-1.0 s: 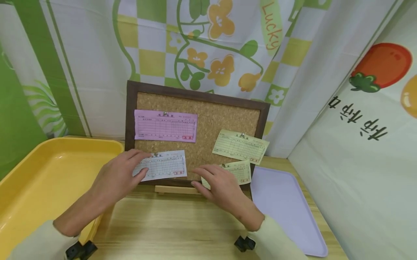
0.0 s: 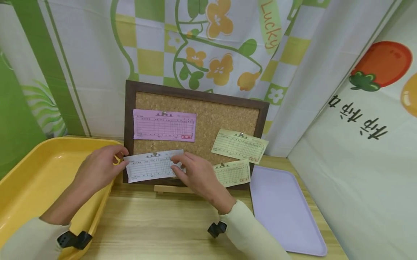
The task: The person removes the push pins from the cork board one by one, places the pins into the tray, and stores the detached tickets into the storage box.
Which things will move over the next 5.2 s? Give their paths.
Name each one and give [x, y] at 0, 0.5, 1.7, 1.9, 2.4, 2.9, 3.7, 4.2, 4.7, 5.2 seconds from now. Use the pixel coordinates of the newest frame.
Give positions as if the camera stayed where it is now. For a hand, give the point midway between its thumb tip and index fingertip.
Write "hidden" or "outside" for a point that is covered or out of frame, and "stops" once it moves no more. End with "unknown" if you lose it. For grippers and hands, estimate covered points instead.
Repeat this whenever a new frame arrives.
left hand: [132, 158] [133, 160] [135, 161] [136, 163] [138, 163] [139, 164] [140, 166] [138, 166] stops
right hand: [175, 164] [170, 159] [161, 154] [161, 154] [159, 153] stops

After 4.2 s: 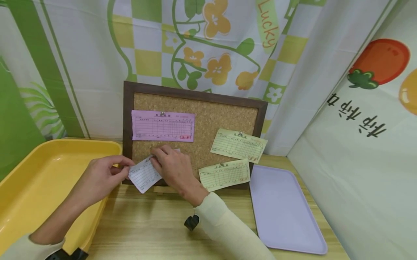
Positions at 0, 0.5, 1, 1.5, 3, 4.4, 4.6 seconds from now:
white paper ticket: [151, 170] [150, 170] [151, 173] [150, 176] [126, 175] [100, 177] [95, 179]
left hand: [137, 167] [136, 167] [135, 167] [134, 167] [103, 168] [68, 172] [65, 173]
right hand: [155, 155] [155, 156] [156, 157] [158, 162] [224, 169] [267, 183] [268, 185]

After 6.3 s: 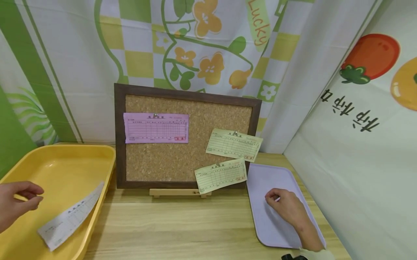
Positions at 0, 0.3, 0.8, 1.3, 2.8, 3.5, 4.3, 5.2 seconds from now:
right hand: [268, 197] [268, 197] [267, 196] [262, 187] [242, 173] [237, 171] [233, 168] [229, 163]

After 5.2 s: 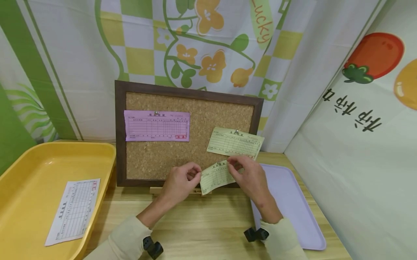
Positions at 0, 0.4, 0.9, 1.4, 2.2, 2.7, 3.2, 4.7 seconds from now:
yellow-green paper ticket: [220, 175] [219, 176] [218, 177] [218, 177] [217, 178] [217, 179] [217, 179] [217, 184]
right hand: [230, 162] [226, 163] [223, 163] [222, 163] [221, 164] [220, 164] [220, 165] [226, 170]

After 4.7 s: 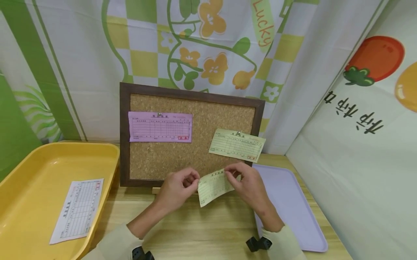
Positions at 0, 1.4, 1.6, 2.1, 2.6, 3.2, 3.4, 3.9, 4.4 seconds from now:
yellow-green paper ticket: [218, 185] [185, 192] [178, 191] [159, 185] [139, 181] [122, 178] [115, 178] [94, 174] [80, 175]
left hand: [201, 180] [168, 186] [162, 185] [142, 180] [121, 174] [101, 172] [92, 173] [68, 172] [50, 172]
right hand: [228, 171] [259, 183] [263, 184] [268, 187] [272, 189] [273, 191] stops

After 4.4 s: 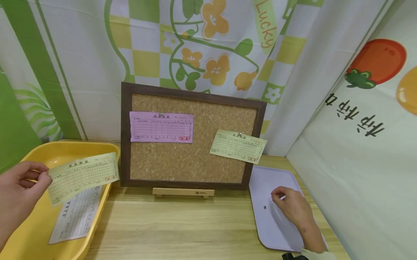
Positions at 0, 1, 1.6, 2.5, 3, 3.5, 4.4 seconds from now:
yellow-green paper ticket: [83, 176] [90, 208] stops
left hand: [50, 172] [56, 173] [88, 173] [133, 150] [142, 135] [146, 128] [146, 123]
right hand: [274, 194] [274, 195] [265, 189] [231, 173] [213, 160] [198, 149] [180, 133]

